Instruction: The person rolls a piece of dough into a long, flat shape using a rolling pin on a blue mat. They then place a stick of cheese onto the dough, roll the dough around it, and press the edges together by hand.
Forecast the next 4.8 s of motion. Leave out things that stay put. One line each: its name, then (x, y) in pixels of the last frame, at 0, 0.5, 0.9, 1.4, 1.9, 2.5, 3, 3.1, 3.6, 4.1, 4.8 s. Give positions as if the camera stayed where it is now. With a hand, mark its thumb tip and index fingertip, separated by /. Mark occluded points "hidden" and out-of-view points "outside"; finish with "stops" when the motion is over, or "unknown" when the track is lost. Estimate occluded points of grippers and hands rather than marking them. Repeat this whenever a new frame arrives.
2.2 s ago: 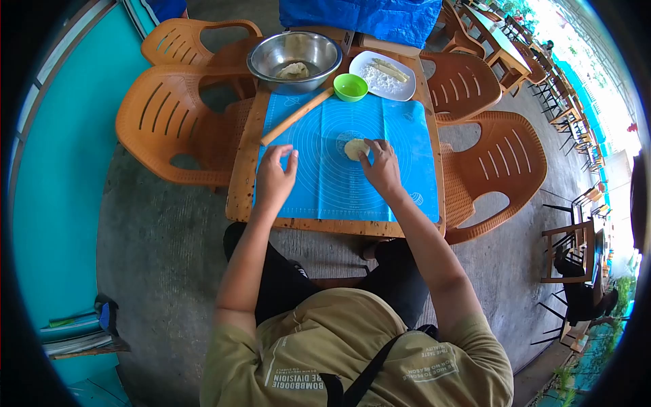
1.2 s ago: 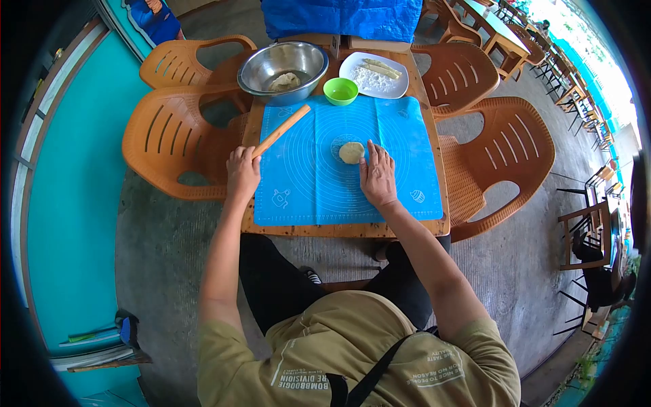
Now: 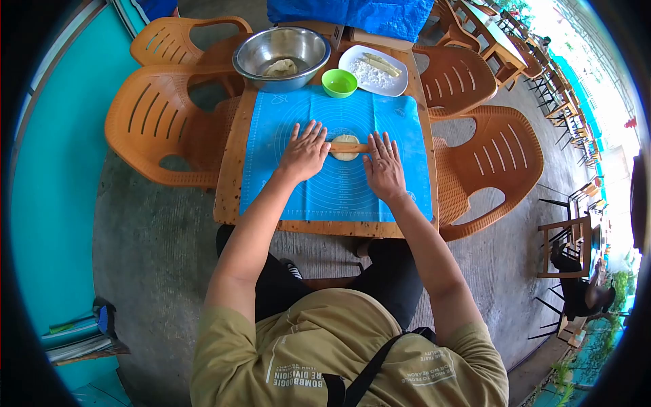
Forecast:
wooden rolling pin: (345, 148) (346, 142) (345, 137) (345, 133) (344, 127) (345, 128) (347, 126) (347, 125) (344, 122) (344, 118) (344, 132)
left hand: (327, 141)/(322, 125) (331, 128)/(321, 116) (331, 119)/(318, 102) (327, 107)/(312, 91) (316, 99)/(306, 84) (310, 101)/(306, 96) (312, 96)/(310, 94) (312, 95)/(310, 94) (325, 130)/(329, 117) (339, 167)/(343, 145) (338, 167)/(340, 147)
right hand: (366, 152)/(373, 131) (365, 140)/(371, 123) (364, 131)/(371, 116) (364, 122)/(372, 111) (366, 114)/(378, 108) (365, 112)/(376, 102) (359, 118)/(363, 110) (345, 131)/(347, 114) (342, 126)/(344, 110) (342, 113)/(345, 100) (349, 140)/(348, 123)

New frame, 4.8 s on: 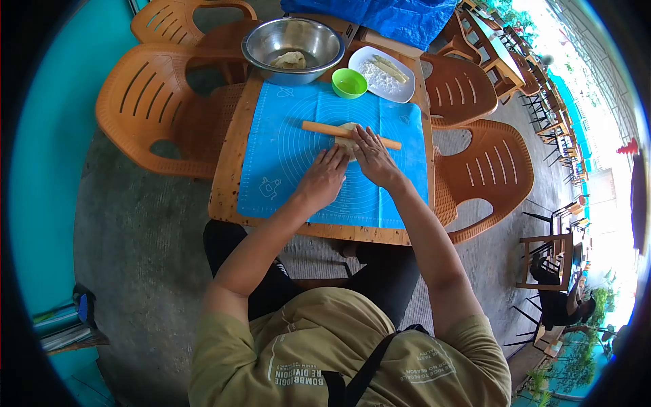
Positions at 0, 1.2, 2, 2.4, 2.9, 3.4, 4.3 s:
wooden rolling pin: (352, 134) (356, 147) (358, 157) (359, 165) (360, 166) (361, 177) (358, 199)
flattened piece of dough: (347, 143) (353, 143) (355, 147) (355, 150) (355, 151) (355, 154) (354, 159)
left hand: (342, 170)/(346, 149) (335, 138)/(328, 118) (332, 143)/(328, 120) (329, 163)/(327, 137) unknown
right hand: (356, 143)/(355, 126) (372, 155)/(377, 135) (373, 162)/(379, 140) (374, 180)/(378, 157) (370, 169)/(375, 147) (372, 191)/(377, 166) (378, 206)/(377, 192)

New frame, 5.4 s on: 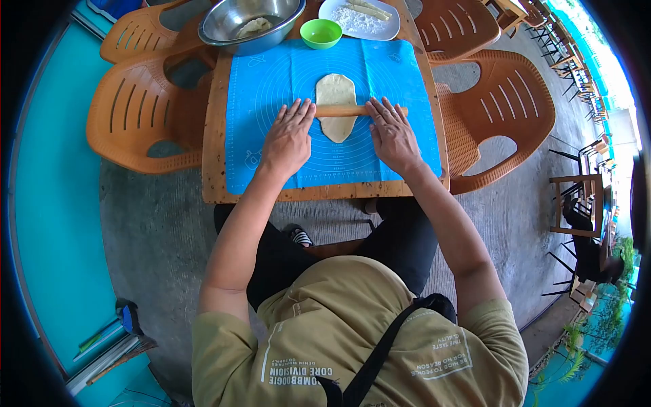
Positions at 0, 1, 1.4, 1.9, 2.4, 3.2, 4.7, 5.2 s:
wooden rolling pin: (348, 111) (351, 125) (351, 135) (350, 149) (347, 109) (341, 113) (349, 140) (357, 147)
left hand: (308, 126)/(311, 100) (316, 129)/(314, 99) (316, 150)/(315, 119) (318, 163)/(322, 139) (310, 113)/(314, 97) (318, 92)/(307, 70) (331, 151)/(320, 117) unknown
right hand: (373, 122)/(369, 99) (352, 140)/(345, 109) (357, 158)/(346, 128) (372, 158)/(363, 136) (367, 112)/(362, 97) (360, 95)/(368, 76) (373, 147)/(377, 119) (381, 159)/(380, 134)

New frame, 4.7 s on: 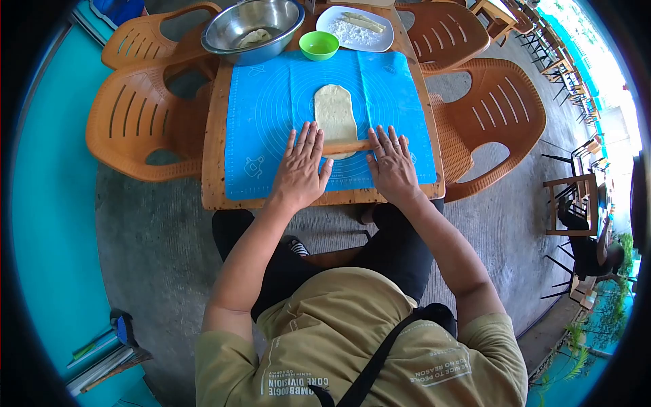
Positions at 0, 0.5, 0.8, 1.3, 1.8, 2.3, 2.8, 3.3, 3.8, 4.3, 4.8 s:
wooden rolling pin: (347, 147) (355, 154) (356, 158) (355, 166) (342, 147) (345, 139) (343, 123) (341, 112) (340, 106) (339, 101) (340, 93)
right hand: (370, 153)/(374, 126) (378, 164)/(376, 140) (384, 170)/(379, 149) (384, 168)/(379, 154) (378, 150)/(374, 138) unknown

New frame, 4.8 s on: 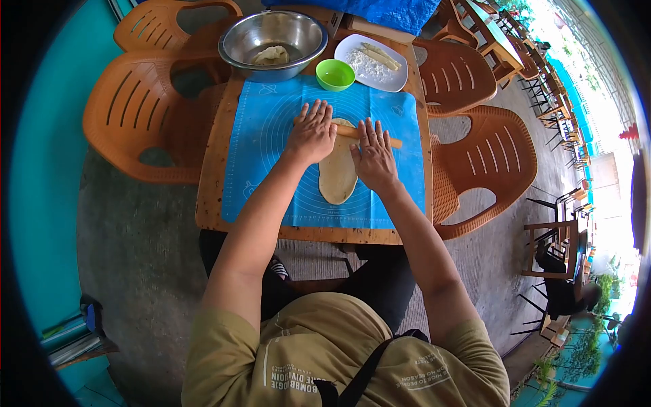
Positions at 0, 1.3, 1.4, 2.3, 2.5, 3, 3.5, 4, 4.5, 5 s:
wooden rolling pin: (349, 131) (351, 120) (351, 119) (350, 111) (350, 110) (349, 107) (348, 106) (357, 128) (399, 197) (414, 191)
left hand: (334, 123)/(328, 104) (318, 124)/(317, 103) (319, 122)/(317, 101) (325, 98)/(312, 82) (325, 97)/(312, 81) (327, 97)/(313, 83) (317, 104)/(323, 92) (312, 154)/(304, 129) (295, 227)/(293, 211) (230, 204)/(222, 204)

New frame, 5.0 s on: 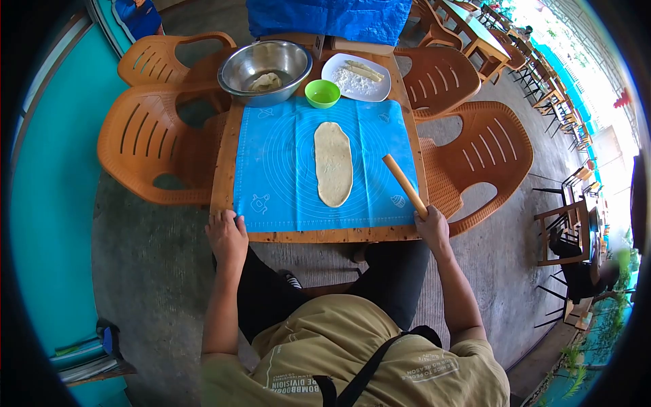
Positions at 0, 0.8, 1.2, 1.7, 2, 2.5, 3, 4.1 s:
wooden rolling pin: (408, 189) (370, 185) (333, 188) (340, 186) (343, 178) (351, 173) (356, 169) (361, 164)
left hand: (240, 214)/(233, 215) (267, 204)/(258, 196) (318, 196)/(314, 171) (316, 184)/(318, 163) (330, 168)/(331, 148) (347, 151)/(346, 134) (338, 145)/(341, 124) (346, 139)/(343, 122)
right hand: (415, 209)/(425, 213) (388, 201)/(395, 202) (349, 198)/(356, 194) (338, 199)/(342, 173) (347, 183)/(351, 160) (349, 183)/(351, 159) (352, 179)/(356, 156) (361, 167)/(361, 147)

